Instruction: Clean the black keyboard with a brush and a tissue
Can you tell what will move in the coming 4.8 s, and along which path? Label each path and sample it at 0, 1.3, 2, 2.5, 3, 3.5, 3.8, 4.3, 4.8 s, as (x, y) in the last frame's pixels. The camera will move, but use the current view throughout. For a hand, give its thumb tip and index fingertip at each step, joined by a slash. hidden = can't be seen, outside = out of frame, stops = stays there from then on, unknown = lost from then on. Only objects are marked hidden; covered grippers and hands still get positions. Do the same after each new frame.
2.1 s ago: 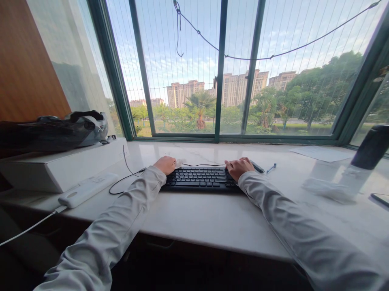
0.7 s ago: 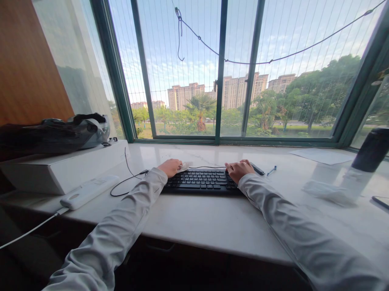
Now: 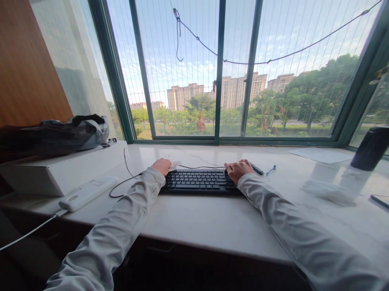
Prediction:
crumpled white tissue: (174, 165) (206, 171) (207, 169) (196, 168) (181, 166) (184, 167) (186, 167) (189, 168) (201, 170)
left hand: (170, 168)/(169, 169) (196, 173)/(203, 173) (199, 173)/(202, 174) (187, 172)/(191, 171) (173, 172)/(175, 171) unknown

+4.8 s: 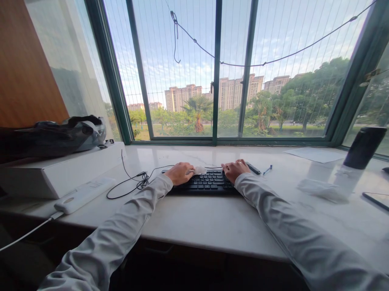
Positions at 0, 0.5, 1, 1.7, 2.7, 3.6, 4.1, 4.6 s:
crumpled white tissue: (199, 171) (202, 172) (199, 170) (174, 166) (205, 172) (198, 175) (177, 168) (181, 173)
left hand: (194, 173)/(196, 173) (197, 175)/(200, 175) (191, 172)/(194, 172) (167, 172)/(168, 171) (195, 174)/(201, 173) (190, 179)/(191, 182) (174, 181)/(173, 179) unknown

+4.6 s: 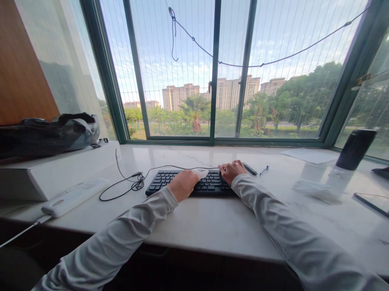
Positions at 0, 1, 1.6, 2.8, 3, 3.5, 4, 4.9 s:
crumpled white tissue: (178, 174) (189, 186) (171, 177) hidden hidden hidden hidden (283, 169)
dark pen-shaped cleaning brush: (250, 169) (250, 169) (250, 169) (250, 169) (249, 168) (252, 152) (261, 152) (261, 161)
right hand: (218, 166)/(222, 173) (224, 165)/(226, 171) (220, 164)/(221, 168) (249, 166)/(257, 165) (248, 171)/(254, 170) (249, 154)/(250, 154) (253, 151)/(257, 156) (255, 154)/(259, 164)

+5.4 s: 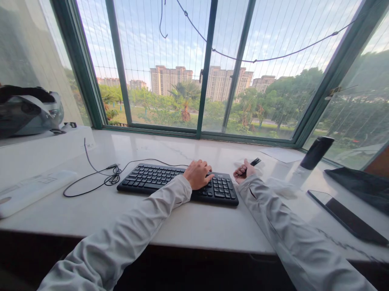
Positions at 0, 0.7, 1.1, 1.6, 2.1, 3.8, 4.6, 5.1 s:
dark pen-shaped cleaning brush: (249, 167) (247, 166) (248, 166) (246, 166) (248, 166) (236, 165) (237, 162) (240, 160)
small black keycap: hidden hidden hidden hidden hidden hidden (216, 164) (221, 154)
left hand: (215, 176)/(211, 172) (226, 180)/(227, 178) (227, 179)/(228, 179) (226, 178)/(227, 179) (226, 178)/(227, 179) (227, 178)/(224, 180) (221, 164)/(218, 163) (223, 155)/(221, 154)
right hand: (245, 159)/(245, 168) (244, 157)/(242, 168) (244, 157)/(242, 168) (242, 156)/(242, 168) (242, 157)/(241, 168) (226, 161)/(230, 171) (233, 162)/(232, 165) (240, 161)/(238, 163)

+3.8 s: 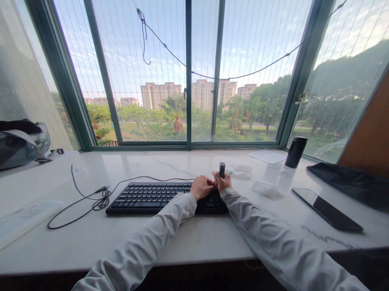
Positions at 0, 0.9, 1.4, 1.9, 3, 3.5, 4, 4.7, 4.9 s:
dark pen-shaped cleaning brush: (222, 174) (223, 170) (226, 167) (226, 167) (229, 165) (231, 169) stops
small black keycap: hidden (205, 174) (211, 163) stops
left hand: (216, 187)/(215, 189) (210, 173)/(207, 173) (213, 164)/(211, 163) (211, 163)/(208, 163) (209, 217)/(212, 184) (213, 203)/(210, 183) (218, 196)/(215, 186) (216, 192)/(215, 186) (216, 193)/(215, 186)
right hand: (213, 171)/(218, 180) (221, 170)/(221, 173) (227, 169)/(226, 171) (227, 169)/(226, 171) (221, 162)/(225, 171) (226, 160)/(228, 174) stops

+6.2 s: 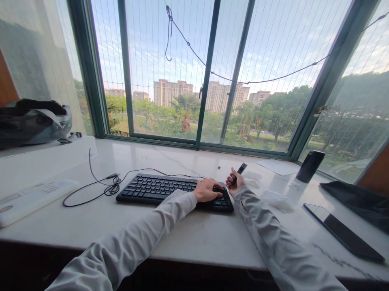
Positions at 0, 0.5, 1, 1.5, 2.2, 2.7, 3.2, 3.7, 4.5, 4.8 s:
small black keycap: hidden hidden hidden hidden (221, 180) (215, 176) (221, 176) (222, 168) hidden hidden
left hand: (223, 196)/(223, 190) (223, 196)/(223, 190) (223, 189)/(222, 188) (225, 190)/(222, 189) (222, 177)/(220, 178) (217, 175)/(216, 175) (219, 178)/(219, 175) (221, 170)/(220, 169) stops
right hand: (233, 166)/(235, 178) (231, 166)/(234, 179) (222, 169)/(229, 181) (221, 174)/(227, 185) (229, 165)/(233, 174) unknown

